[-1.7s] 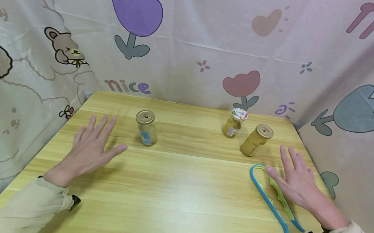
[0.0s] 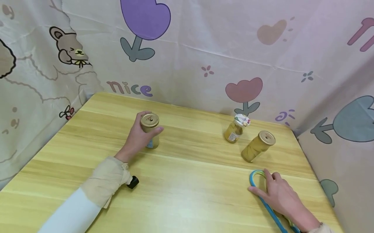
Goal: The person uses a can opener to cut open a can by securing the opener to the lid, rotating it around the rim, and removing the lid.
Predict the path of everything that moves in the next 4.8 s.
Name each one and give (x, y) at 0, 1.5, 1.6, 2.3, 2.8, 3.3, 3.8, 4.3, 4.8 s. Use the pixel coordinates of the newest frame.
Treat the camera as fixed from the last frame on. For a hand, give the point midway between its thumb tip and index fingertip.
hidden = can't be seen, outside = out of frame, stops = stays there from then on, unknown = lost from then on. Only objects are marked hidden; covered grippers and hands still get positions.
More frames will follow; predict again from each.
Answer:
clear glass jar with blue label: (151, 137) (153, 139) (153, 140) (153, 140) (160, 144) (164, 156) (163, 160) (163, 160) (161, 164)
gold jar lid with white inside: (150, 120) (152, 124) (152, 124) (152, 123) (161, 130) (167, 137) (165, 139) (164, 140) (163, 145)
blue and yellow jar opener: (271, 203) (230, 162) (228, 159) (201, 140) (190, 136) (183, 139) (181, 141) (181, 141) (178, 142)
left hand: (151, 120) (155, 126) (155, 126) (155, 127) (164, 135) (169, 143) (168, 144) (167, 144) (167, 148)
right hand: (256, 180) (215, 154) (209, 151) (179, 140) (165, 136) (157, 141) (155, 142) (155, 143) (152, 147)

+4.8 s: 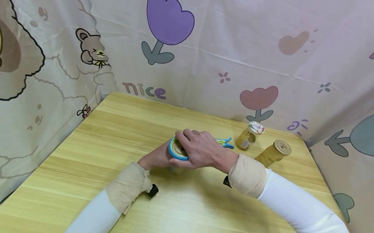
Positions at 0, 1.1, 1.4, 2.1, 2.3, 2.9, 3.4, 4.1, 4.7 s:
clear glass jar with blue label: (175, 166) (176, 170) (176, 167) (179, 164) (179, 163) (179, 162) (180, 161) (181, 159) (181, 158)
gold jar lid with white inside: (180, 148) (182, 152) (191, 149) (203, 175) (207, 182) (190, 196) (179, 198) (177, 193) (178, 193)
blue and yellow jar opener: (197, 146) (198, 145) (206, 145) (225, 181) (222, 192) (205, 208) (192, 211) (188, 208) (189, 208)
left hand: (184, 151) (184, 159) (185, 163) (183, 166) (183, 165) (184, 165) stops
right hand: (171, 150) (171, 155) (180, 153) (201, 174) (200, 183) (181, 197) (170, 200) (169, 193) (168, 195)

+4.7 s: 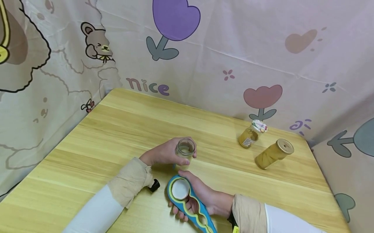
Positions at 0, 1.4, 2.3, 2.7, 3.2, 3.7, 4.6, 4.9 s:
blue and yellow jar opener: (191, 204) (189, 206) (225, 181) (253, 160) (286, 152) (314, 151) (350, 160) (347, 160)
left hand: (189, 160) (189, 160) (189, 158) (188, 158) (189, 158) (189, 125) (260, 170) (267, 158)
right hand: (171, 191) (175, 193) (214, 160) (255, 137) (295, 133) (327, 133) (358, 140) (354, 140)

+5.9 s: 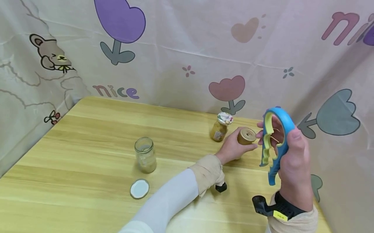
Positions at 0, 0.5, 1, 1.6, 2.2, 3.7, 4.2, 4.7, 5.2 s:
tall yellowish glass jar: (242, 143) (238, 148) (231, 154) (214, 161) (197, 163) (183, 162) (181, 163) (180, 164) (179, 165)
gold jar lid with white inside: (248, 135) (243, 139) (236, 144) (219, 149) (202, 150) (191, 146) (189, 146) (186, 146) (185, 147)
blue and yellow jar opener: (276, 142) (272, 144) (269, 147) (250, 148) (232, 142) (207, 154) (205, 154) stops
left hand: (251, 138) (247, 144) (240, 149) (224, 156) (208, 157) (195, 152) (192, 152) stops
right hand: (277, 121) (272, 123) (266, 126) (240, 132) (220, 135) (188, 145) (184, 147) (183, 149) (183, 151)

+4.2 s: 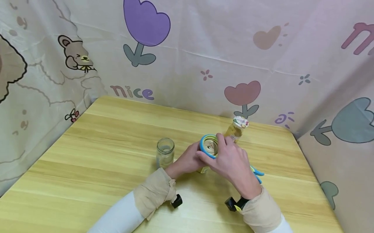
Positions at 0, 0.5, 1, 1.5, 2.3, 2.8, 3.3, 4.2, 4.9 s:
tall yellowish glass jar: (205, 163) (204, 164) (203, 165) (202, 165) (202, 166) (201, 168) (201, 170) (200, 171) (204, 164)
gold jar lid with white inside: (210, 147) (208, 148) (208, 148) (207, 148) (207, 149) (207, 152) (209, 154) (207, 154) (229, 157)
blue and yellow jar opener: (226, 156) (224, 157) (224, 156) (223, 154) (223, 154) (223, 154) (224, 154) (225, 151) (245, 158)
left hand: (210, 153) (209, 153) (210, 153) (209, 153) (211, 156) (212, 158) (213, 162) (212, 160) (211, 166)
right hand: (205, 148) (203, 150) (203, 152) (202, 151) (201, 153) (201, 156) (201, 158) (201, 158) (221, 160)

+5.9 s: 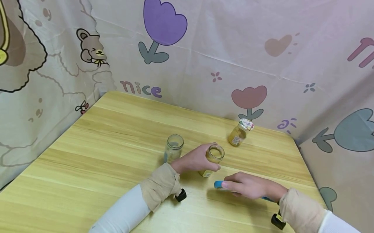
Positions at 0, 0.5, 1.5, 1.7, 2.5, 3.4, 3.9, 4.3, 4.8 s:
gold jar lid with white inside: (227, 180) (217, 186) (211, 190) (212, 191) (213, 189) (212, 190) (198, 189) stops
blue and yellow jar opener: (241, 191) (232, 189) (227, 191) (227, 193) (227, 191) (227, 192) (227, 193) (230, 194) (232, 196)
right hand: (224, 190) (217, 188) (209, 194) (210, 196) (212, 195) (214, 197) (213, 198) (215, 199) (217, 201)

